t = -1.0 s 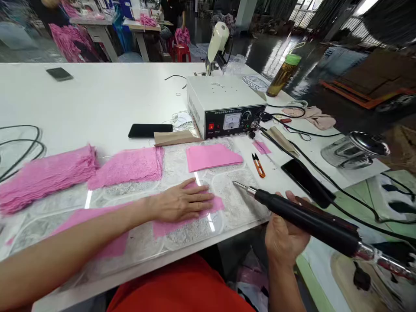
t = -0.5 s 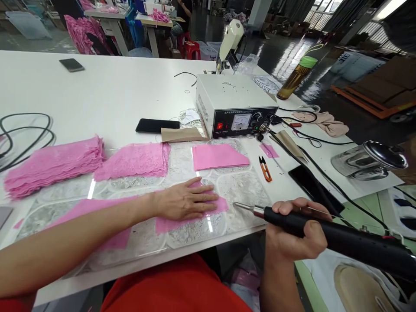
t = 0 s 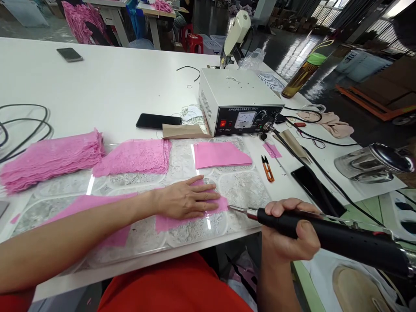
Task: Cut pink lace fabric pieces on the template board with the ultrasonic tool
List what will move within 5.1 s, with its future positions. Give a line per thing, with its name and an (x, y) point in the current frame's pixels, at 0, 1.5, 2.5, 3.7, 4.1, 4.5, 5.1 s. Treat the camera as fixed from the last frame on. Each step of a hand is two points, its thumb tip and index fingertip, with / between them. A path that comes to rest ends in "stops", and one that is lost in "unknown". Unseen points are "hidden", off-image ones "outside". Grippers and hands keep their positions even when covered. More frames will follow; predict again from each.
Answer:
black ultrasonic hand tool with metal tip: (338, 241) (272, 230) (342, 256) (263, 242) (220, 257) stops
left hand: (205, 216)/(218, 209) (146, 221)/(171, 220) (147, 244)/(169, 237) (145, 240)/(165, 226) (152, 252)/(168, 225) unknown
right hand: (297, 223)/(300, 209) (270, 235)/(274, 223) (297, 232)/(304, 220) (258, 247)/(261, 233) (195, 248)/(193, 231) (193, 249)/(194, 231) (190, 248)/(190, 232)

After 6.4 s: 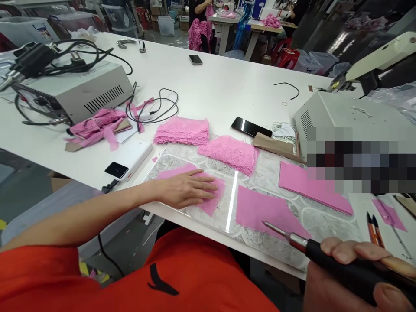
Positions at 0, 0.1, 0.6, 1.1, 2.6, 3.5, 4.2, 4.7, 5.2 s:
black ultrasonic hand tool with metal tip: (370, 279) (352, 268) (311, 259) (303, 256) (288, 247) (284, 229) (269, 220) (261, 216) (249, 210)
left hand: (203, 204)/(217, 201) (198, 206)/(213, 203) (195, 210)/(210, 198) (195, 209)/(208, 193) (194, 209)/(207, 192) (171, 183)/(185, 175) (147, 187)/(164, 187) (143, 187)/(161, 189) (144, 185)/(162, 184)
right hand: (367, 286)/(380, 270) (342, 274)/(348, 254) (276, 242)/(281, 227) (264, 236)/(269, 222) (250, 224)/(256, 218) (247, 213)/(255, 204) (262, 226)/(268, 212) unknown

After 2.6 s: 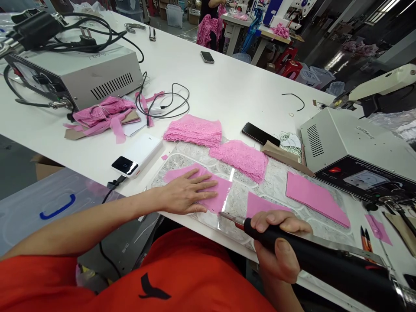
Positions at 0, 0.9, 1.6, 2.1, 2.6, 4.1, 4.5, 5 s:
black ultrasonic hand tool with metal tip: (325, 264) (317, 245) (285, 230) (283, 227) (279, 222) (210, 192) (223, 182) (217, 178)
left hand: (205, 212)/(218, 195) (184, 183)/(198, 176) (157, 185)/(174, 187) (152, 185)/(171, 189) (153, 183)/(173, 184) (154, 185)/(173, 188) (150, 186)/(171, 188) (151, 186)/(170, 188)
right hand: (278, 236)/(286, 230) (273, 224)/(283, 216) (279, 236)/(284, 222) unknown

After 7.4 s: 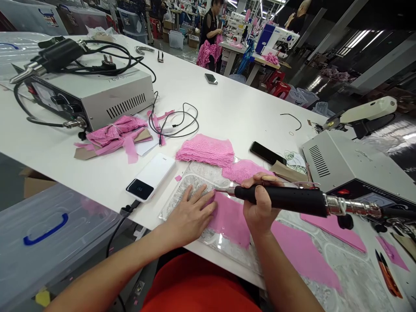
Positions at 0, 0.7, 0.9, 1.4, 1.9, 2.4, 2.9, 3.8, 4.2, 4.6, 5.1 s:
black ultrasonic hand tool with metal tip: (296, 199) (295, 199) (296, 199) (372, 247) (379, 252) (390, 255) (380, 249) (398, 261) (392, 258) (388, 257) (388, 255)
left hand: (212, 213)/(216, 205) (211, 213)/(216, 204) (210, 211)/(216, 204) (211, 212)/(219, 201) (211, 213)/(219, 202) (248, 228)/(251, 217) (251, 232)/(255, 219) (253, 247)/(259, 237) (248, 255)/(256, 247) (250, 256)/(257, 246) (249, 259)/(255, 247)
right hand: (257, 186)/(263, 181) (253, 186)/(261, 185) (258, 185)/(265, 183) (315, 218)/(323, 216) (328, 223)/(334, 219) (334, 223)/(344, 220) (325, 220)/(334, 217) (340, 235)/(344, 229) (338, 236)/(339, 229) (332, 235)/(335, 227) (332, 233)/(334, 228)

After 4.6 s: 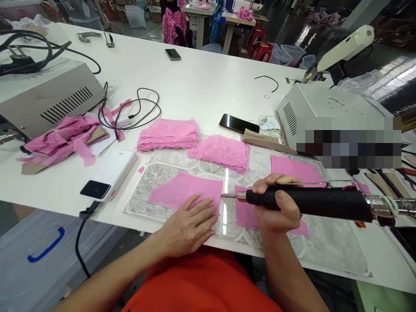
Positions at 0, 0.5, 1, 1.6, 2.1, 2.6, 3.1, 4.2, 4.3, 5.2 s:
black ultrasonic hand tool with metal tip: (320, 202) (319, 200) (322, 206) (328, 207) (277, 183) (270, 181) (251, 173) (225, 167) (217, 168) (212, 169)
left hand: (213, 229)/(220, 218) (213, 231)/(219, 219) (213, 231)/(221, 219) (211, 228)/(216, 214) (176, 196)/(183, 186) (176, 196)/(181, 187) (174, 197)/(180, 187) (154, 213)/(162, 202) stops
right hand: (276, 193)/(279, 184) (273, 191)/(277, 186) (275, 202)/(276, 193) (278, 196)/(281, 186) (238, 173)/(243, 169) (234, 171)/(240, 170) (218, 166)/(224, 162) (194, 165)/(201, 161) (188, 166)/(194, 162) (184, 168)/(192, 164)

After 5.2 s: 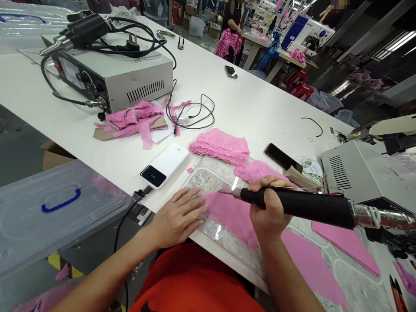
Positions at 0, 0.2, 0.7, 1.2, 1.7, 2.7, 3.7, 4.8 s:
black ultrasonic hand tool with metal tip: (310, 205) (309, 210) (300, 209) (321, 220) outside outside outside outside
left hand: (201, 219)/(211, 207) (200, 219)/(209, 208) (201, 218)/(208, 207) (197, 218)/(205, 210) (248, 242)/(261, 241) (285, 265)/(292, 255) (285, 270)/(293, 261) (287, 273)/(295, 265)
right hand: (266, 190)/(273, 189) (262, 194)/(269, 193) (255, 193)/(263, 192) (271, 200)/(276, 196) (403, 248)/(412, 245) (370, 238)/(377, 238) (380, 253)/(380, 248) (383, 265)/(385, 259)

